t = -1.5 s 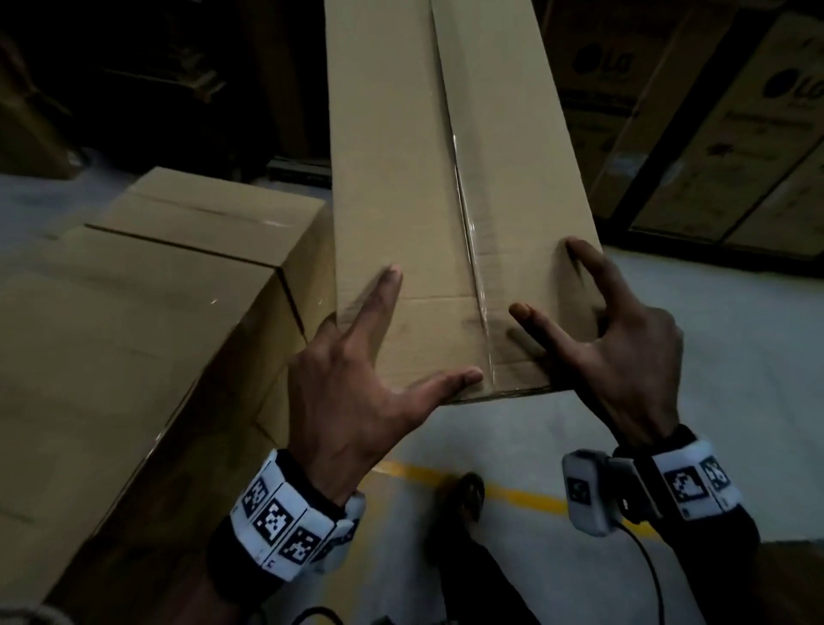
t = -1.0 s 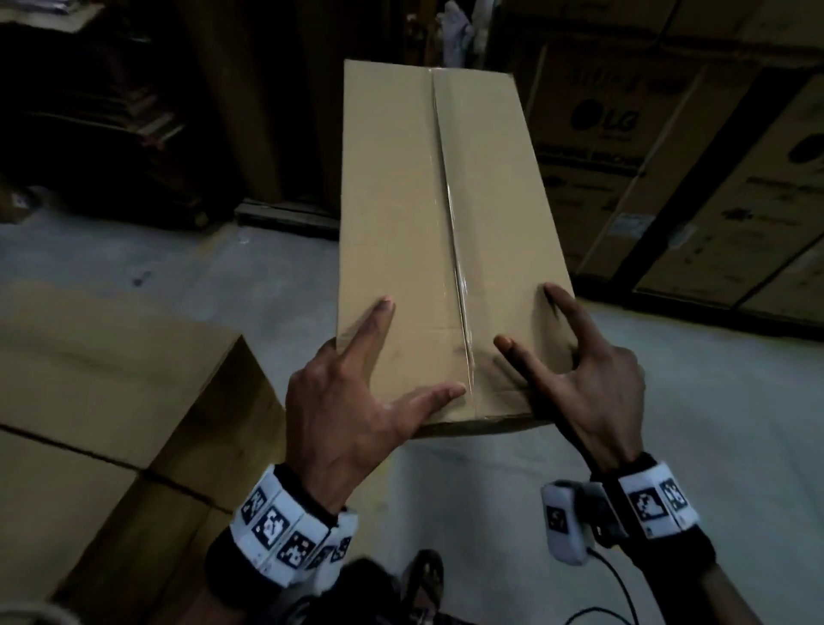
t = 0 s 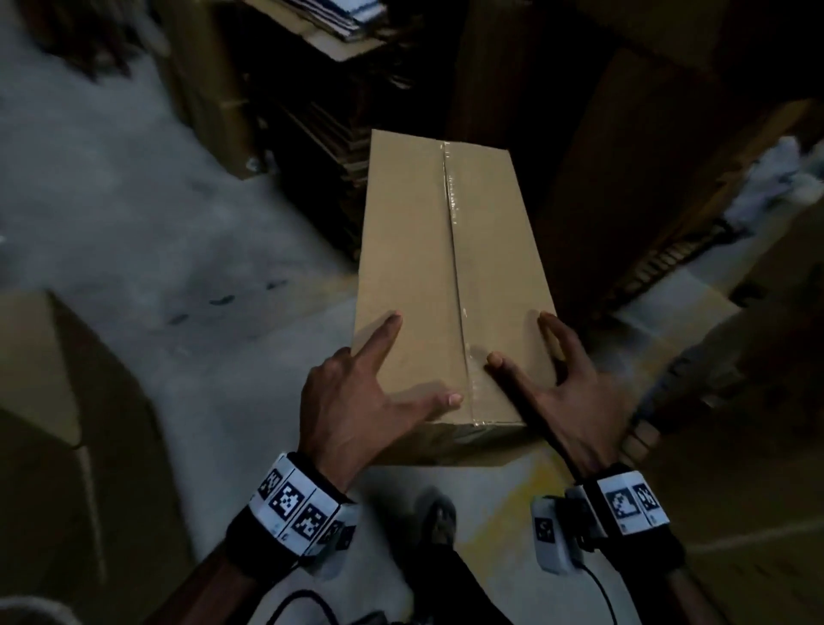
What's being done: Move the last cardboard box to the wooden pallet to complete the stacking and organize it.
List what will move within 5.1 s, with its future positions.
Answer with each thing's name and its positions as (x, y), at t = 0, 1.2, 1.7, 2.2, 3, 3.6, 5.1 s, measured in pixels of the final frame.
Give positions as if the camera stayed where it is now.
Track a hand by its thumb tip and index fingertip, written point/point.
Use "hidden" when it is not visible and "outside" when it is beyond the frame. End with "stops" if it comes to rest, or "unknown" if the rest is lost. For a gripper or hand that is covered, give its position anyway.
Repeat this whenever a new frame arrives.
cardboard box with clear tape: (455, 277) (167, 95) (57, 80) outside outside outside outside
left hand: (460, 396)/(396, 306) (219, 81)/(158, 74) (119, 40)/(57, 40) outside outside outside outside
right hand: (495, 353)/(547, 308) (216, 63)/(220, 54) (112, 25)/(110, 19) outside outside outside outside

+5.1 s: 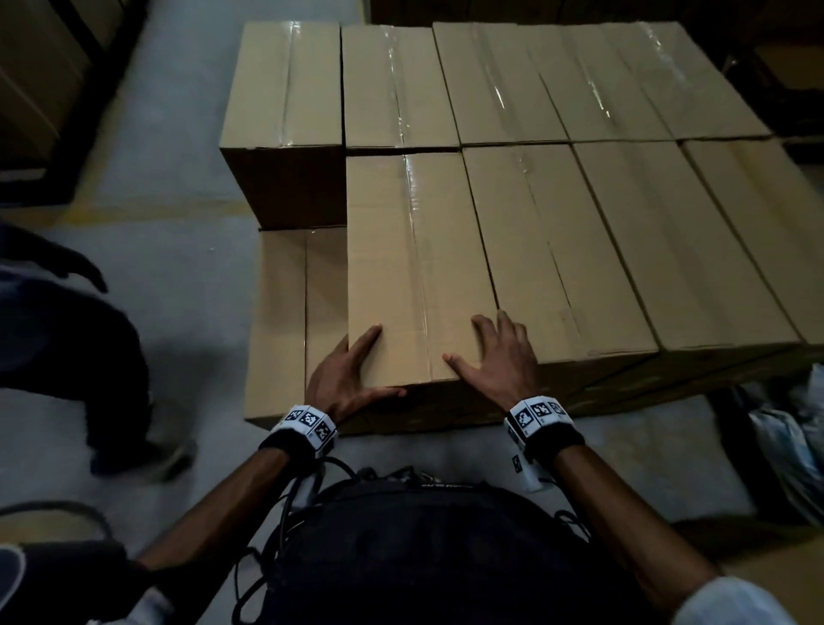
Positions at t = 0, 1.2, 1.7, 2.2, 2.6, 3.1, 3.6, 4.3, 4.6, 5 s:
cardboard box with clear tape: (418, 260) (416, 255) (415, 252) (410, 250) (414, 248) (437, 270) (437, 270) (437, 270) hidden hidden
left hand: (407, 391)/(377, 321) (379, 390)/(372, 313) (380, 390)/(372, 312) (374, 395)/(366, 322) (338, 415)/(309, 354) (122, 413)/(102, 370) outside (50, 63)/(48, 46) (112, 1)/outside outside
right hand: (448, 353)/(477, 316) (492, 374)/(474, 314) (492, 374)/(474, 312) (494, 375)/(476, 315) (372, 407)/(380, 322) (98, 415)/(97, 376) outside (58, 76)/(69, 63) (129, 11)/(139, 2) outside

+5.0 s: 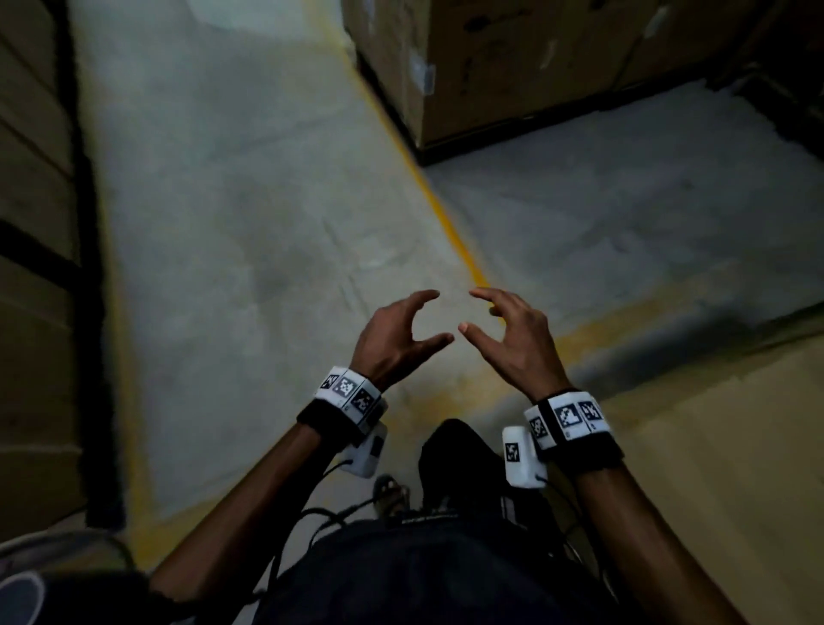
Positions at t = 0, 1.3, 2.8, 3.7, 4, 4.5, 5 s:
left hand: (454, 336)/(437, 291) outside outside outside outside outside outside
right hand: (463, 324)/(471, 291) (694, 24)/(712, 26) outside outside outside outside outside

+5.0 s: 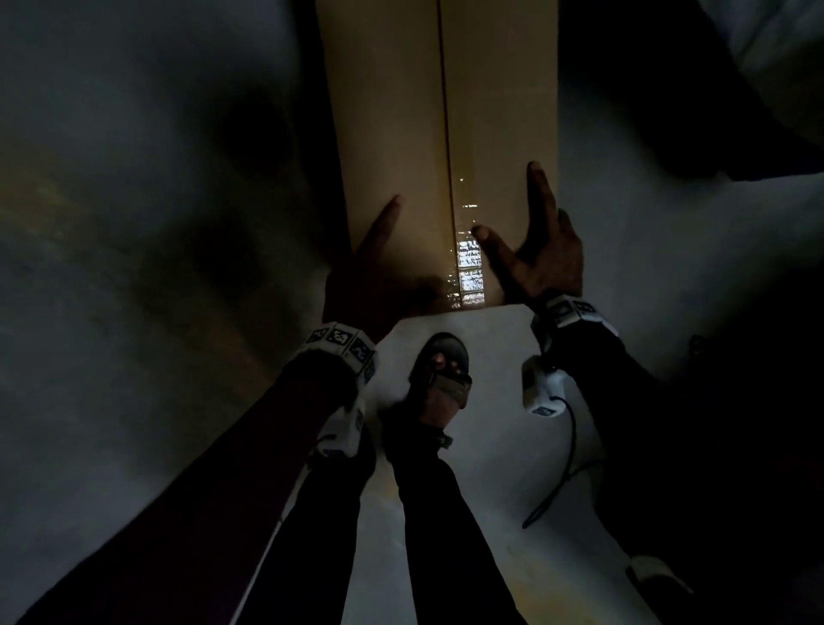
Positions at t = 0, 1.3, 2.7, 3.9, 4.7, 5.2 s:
cardboard box with brown tape: (444, 129) hidden hidden hidden outside outside

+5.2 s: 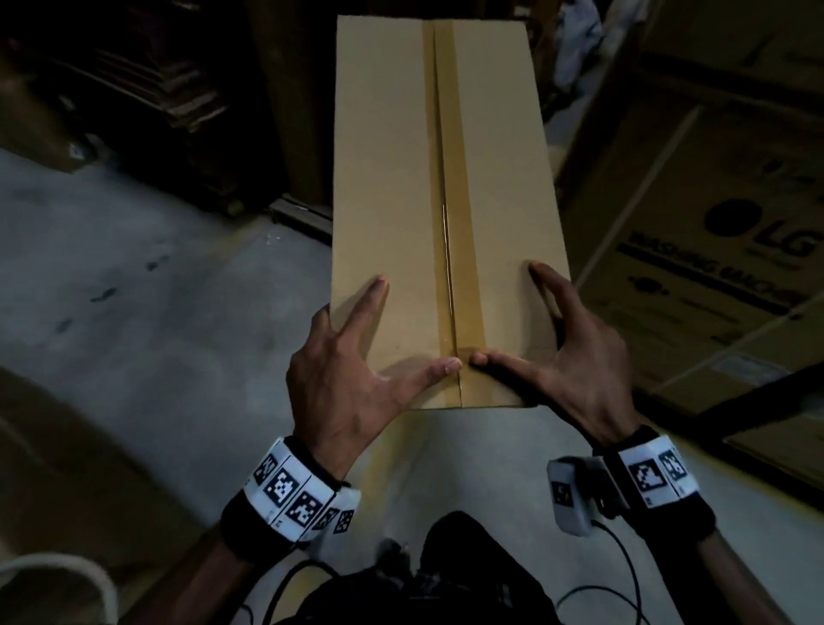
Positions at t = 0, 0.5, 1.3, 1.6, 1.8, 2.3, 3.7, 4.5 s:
cardboard box with brown tape: (445, 206) (307, 63) outside outside outside outside outside outside
left hand: (456, 364)/(377, 277) (344, 152)/(278, 123) (112, 42)/(35, 40) outside outside outside outside outside
right hand: (480, 358)/(537, 261) (356, 140)/(371, 92) (114, 41)/(90, 2) outside outside outside outside outside

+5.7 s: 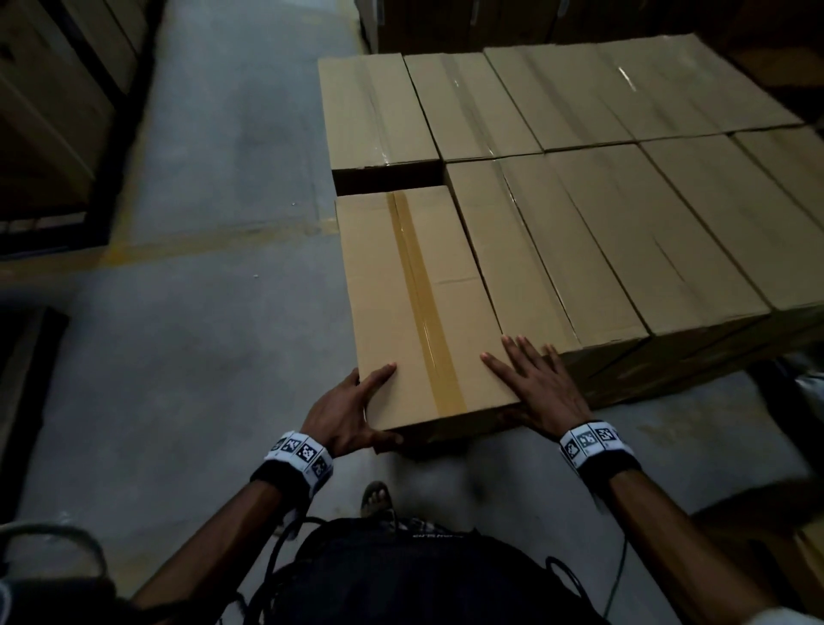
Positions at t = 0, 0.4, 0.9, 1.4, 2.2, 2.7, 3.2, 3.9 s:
cardboard box with brown tape: (420, 299) (416, 273) (416, 266) stops
left hand: (402, 439)/(389, 360) (394, 400)/(386, 329) (393, 393)/(388, 320) (395, 390)/(388, 318) (384, 429)/(372, 365) (336, 406)/(322, 352) (185, 352)/(196, 329) (173, 208)/(189, 204)
right hand: (501, 408)/(488, 348) (493, 381)/(477, 316) (502, 372)/(475, 306) (509, 366)/(475, 304) (502, 382)/(520, 337) (392, 406)/(393, 381) (199, 361)/(204, 357) (223, 244)/(233, 243)

